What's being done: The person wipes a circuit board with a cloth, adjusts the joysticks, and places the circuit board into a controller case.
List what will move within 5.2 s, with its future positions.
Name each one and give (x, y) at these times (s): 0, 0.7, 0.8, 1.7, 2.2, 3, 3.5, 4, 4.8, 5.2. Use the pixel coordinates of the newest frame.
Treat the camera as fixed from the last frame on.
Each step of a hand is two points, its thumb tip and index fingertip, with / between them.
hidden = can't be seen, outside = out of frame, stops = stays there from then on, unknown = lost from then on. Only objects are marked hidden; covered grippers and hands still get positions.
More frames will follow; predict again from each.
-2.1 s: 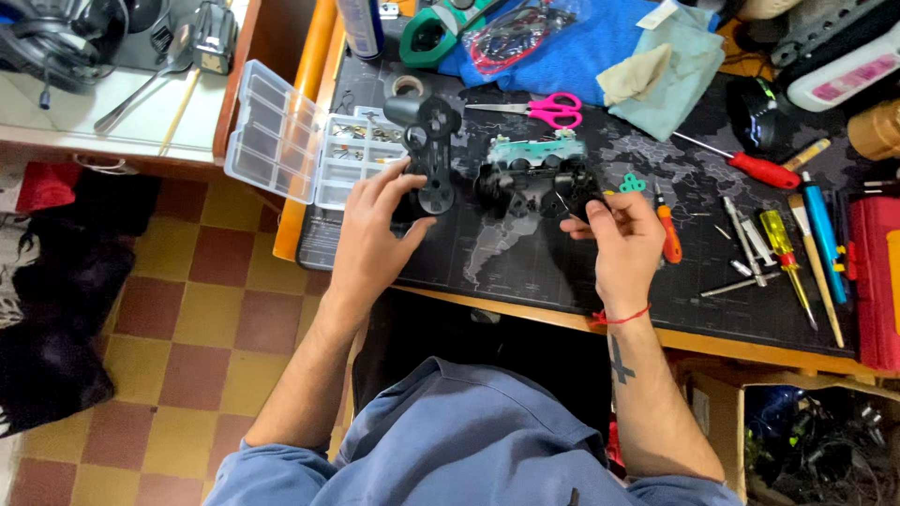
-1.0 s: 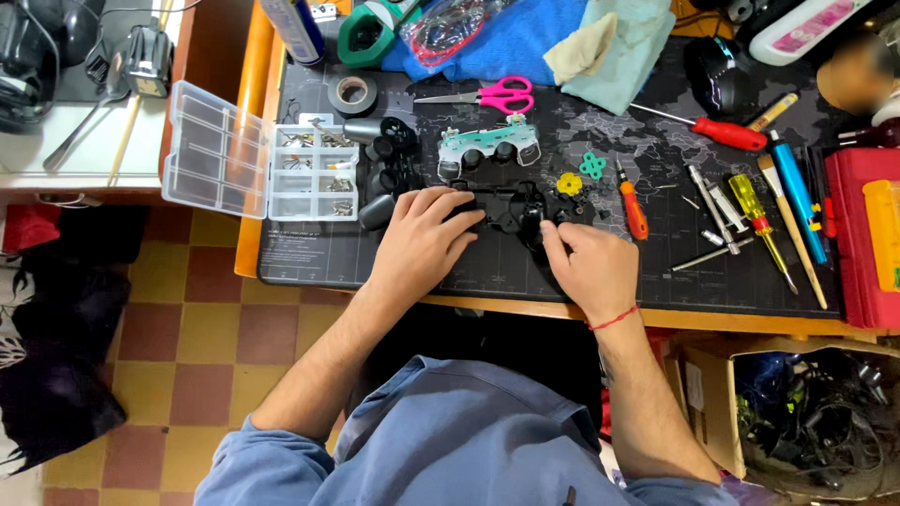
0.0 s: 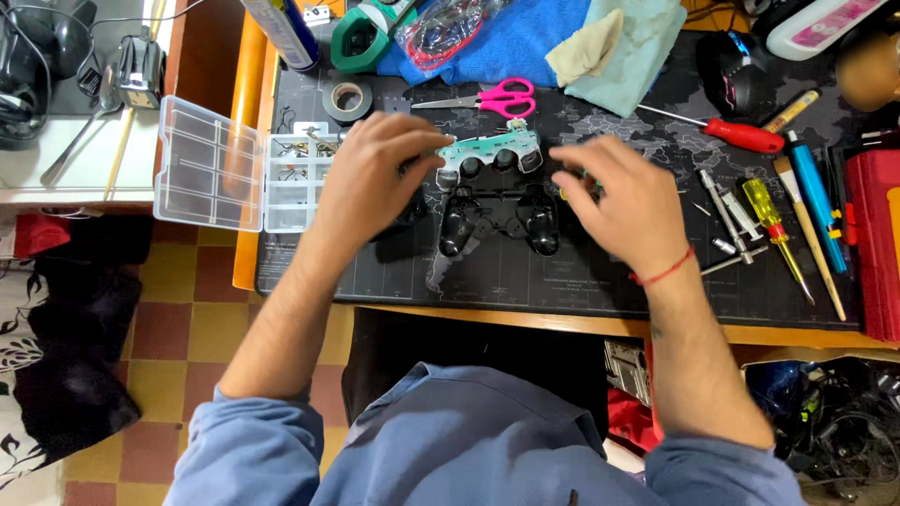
green circuit board with joysticks: (489, 152) (494, 141) (493, 137) (498, 139) (499, 137) (500, 137) (501, 140) (500, 173) (499, 209) (502, 211)
left hand: (442, 155)/(446, 142) (449, 181)/(474, 115) (447, 176)/(473, 112) (466, 182)/(482, 106) (470, 169)/(482, 109) (472, 157)/(479, 115) (469, 144)/(479, 128) (470, 203)/(481, 149) (470, 240)/(479, 181) (473, 240)/(480, 181)
right hand: (559, 172)/(551, 155) (522, 166)/(526, 114) (523, 163)/(527, 112) (524, 166)/(534, 109) (520, 160)/(524, 102) (531, 154)/(536, 103) (532, 154)/(535, 123) (535, 201)/(533, 148) (536, 236)/(534, 192) (539, 236)/(540, 196)

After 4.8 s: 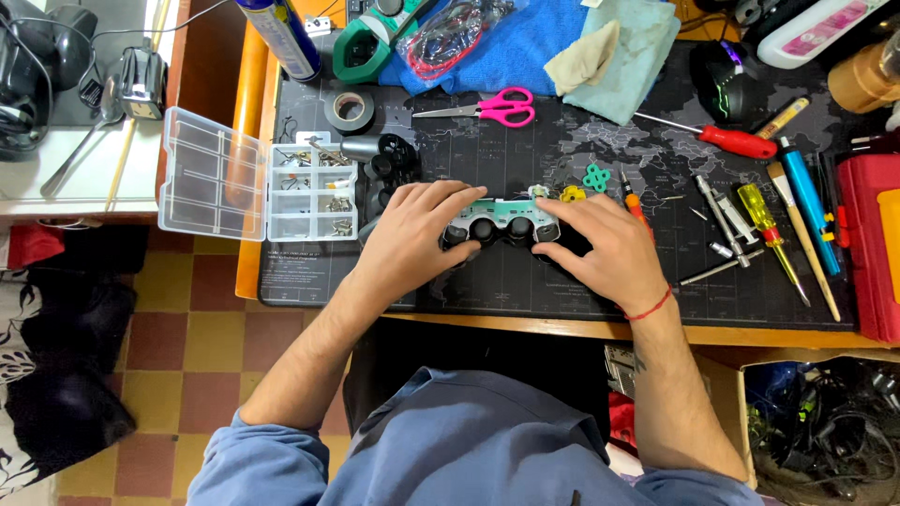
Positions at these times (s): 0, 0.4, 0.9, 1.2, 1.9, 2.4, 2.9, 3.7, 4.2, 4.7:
left hand: (472, 248)/(481, 190) (476, 249)/(482, 191) (484, 257)/(485, 217) (489, 236)/(483, 224) (465, 273)/(476, 201) (469, 248)/(476, 199) (481, 237)/(487, 225) (489, 244)/(494, 193) (491, 252)/(497, 183) (490, 254)/(493, 168)
right hand: (538, 244)/(536, 202) (541, 244)/(542, 206) (541, 247)/(541, 204) (536, 253)/(536, 205) (544, 266)/(542, 225) (541, 251)/(539, 221) (523, 231)/(518, 213) (518, 231)/(517, 223) (506, 227)/(505, 213) (499, 227)/(497, 203)

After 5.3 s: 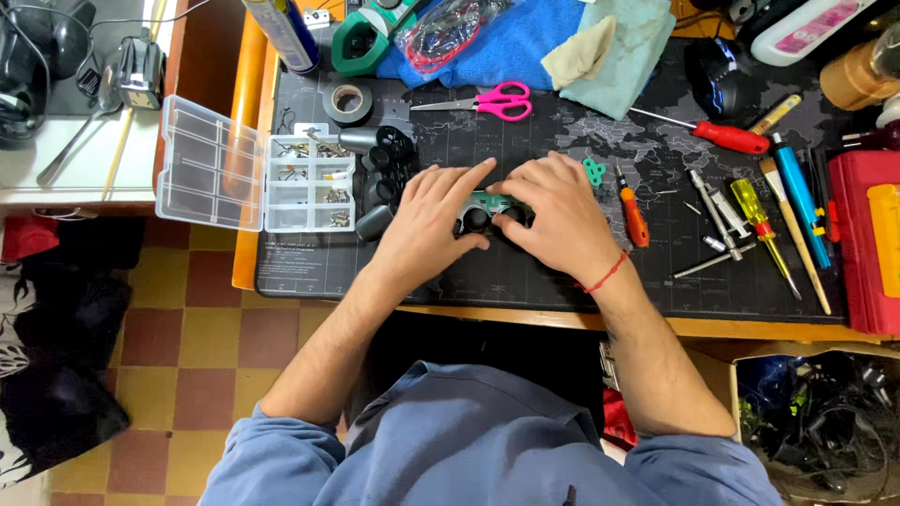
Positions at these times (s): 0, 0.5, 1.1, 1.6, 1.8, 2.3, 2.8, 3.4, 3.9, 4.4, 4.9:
left hand: (484, 250)/(487, 163) (474, 238)/(477, 184) (475, 231)/(478, 211) (483, 240)/(475, 185) (482, 232)/(484, 191) (479, 226)/(478, 205) (473, 233)/(478, 208) (487, 217)/(486, 174) (485, 220)/(488, 188) (476, 247)/(480, 173) (463, 249)/(471, 173)
right hand: (500, 219)/(500, 193) (515, 228)/(511, 195) (525, 220)/(522, 207) (525, 226)/(528, 193) (528, 235)/(522, 190) (532, 228)/(525, 201) (525, 229)/(522, 204) (528, 215)/(520, 193) (525, 215)/(525, 188) (520, 197)/(520, 192) (504, 219)/(496, 192)

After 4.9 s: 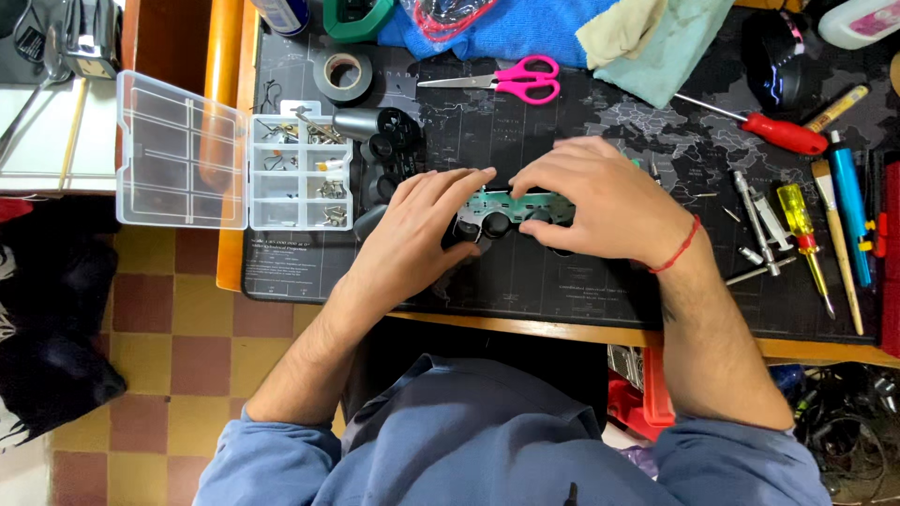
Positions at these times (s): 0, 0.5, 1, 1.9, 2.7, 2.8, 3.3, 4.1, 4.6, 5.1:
black controller back case: (512, 225) (514, 226) (518, 230) (524, 226) (524, 228) stops
left hand: (476, 256)/(490, 173) (472, 252)/(466, 231) (496, 246)/(493, 222) (506, 241)/(503, 215) (503, 234)/(504, 217) (503, 236)/(506, 222) (496, 238)/(500, 213) (516, 235)/(514, 221) (510, 232)/(511, 225) (513, 223)/(516, 220)
right hand: (526, 228)/(518, 196) (529, 243)/(529, 204) (537, 245)/(538, 211) (524, 214)/(526, 192) (533, 214)/(523, 192) (531, 213)/(522, 189) (533, 215)/(534, 193) (544, 229)/(543, 219) (541, 239)/(540, 213) (541, 239)/(538, 213)

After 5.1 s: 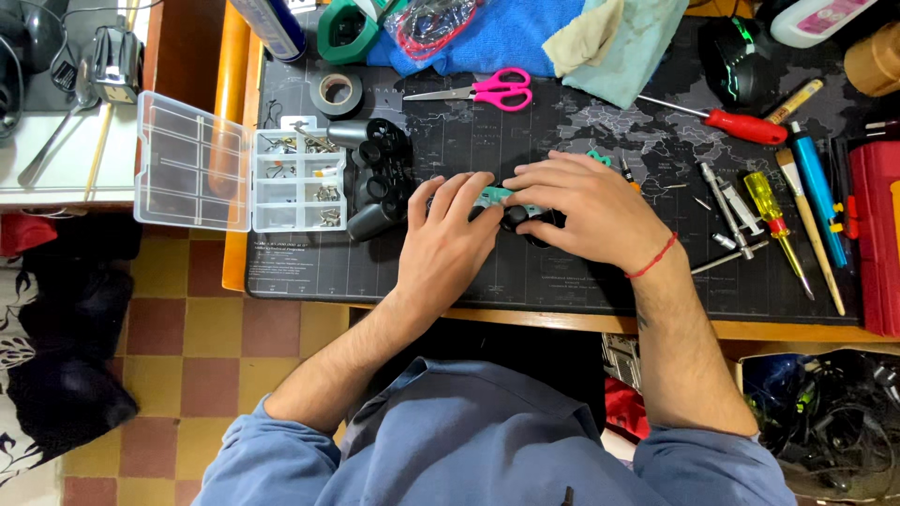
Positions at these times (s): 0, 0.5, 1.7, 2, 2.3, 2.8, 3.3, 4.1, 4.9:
black controller back case: (506, 221) (504, 221) (494, 215) (496, 214) (498, 210) (499, 215) (499, 218) (496, 214) (506, 184)
green circuit board with joysticks: (499, 201) (498, 202) (495, 200) (496, 199) (496, 193) (498, 200) (497, 204) (493, 199) (504, 169)
left hand: (491, 215)/(492, 211) (486, 225)/(489, 212) (471, 232)/(471, 174) (474, 233)/(477, 175) (476, 223)/(478, 170) (475, 230)/(480, 187) (477, 246)/(482, 183) (463, 231)/(466, 183) (467, 210)/(447, 168)
right hand: (517, 228)/(512, 204) (518, 230)/(513, 205) (525, 219)/(515, 186) (515, 225)/(509, 190) (515, 215)/(512, 189) (519, 217)/(513, 197) (518, 226)/(509, 189) (519, 231)/(530, 177) (528, 197)/(535, 165)

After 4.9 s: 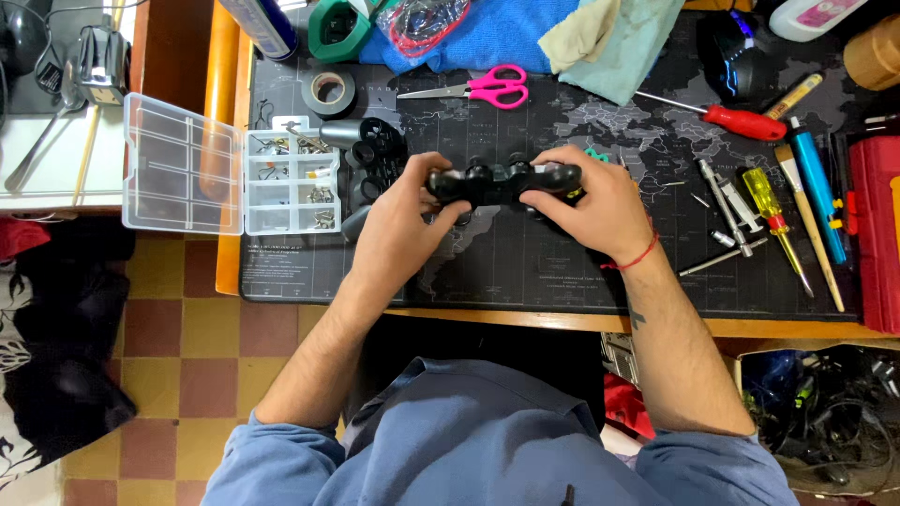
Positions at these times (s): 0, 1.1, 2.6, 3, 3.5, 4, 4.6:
black controller back case: (503, 183) (509, 204) (492, 170) (493, 165) (496, 167) (498, 174) (494, 188)
green circuit board with joysticks: (501, 167) (509, 184) (497, 187) (499, 185) (502, 187) (502, 196) (501, 207)
left hand: (464, 210)/(443, 167) (426, 172)/(435, 137) (465, 209)/(459, 165) (461, 212)/(429, 139) (449, 218)/(441, 154) (446, 213)/(443, 157) (453, 231)/(445, 187)
right hand: (526, 196)/(533, 163) (536, 185)/(540, 177) (547, 194)/(561, 149) (543, 196)/(562, 148) (543, 198)/(564, 150) (546, 192)/(559, 124) (542, 198)/(532, 154)

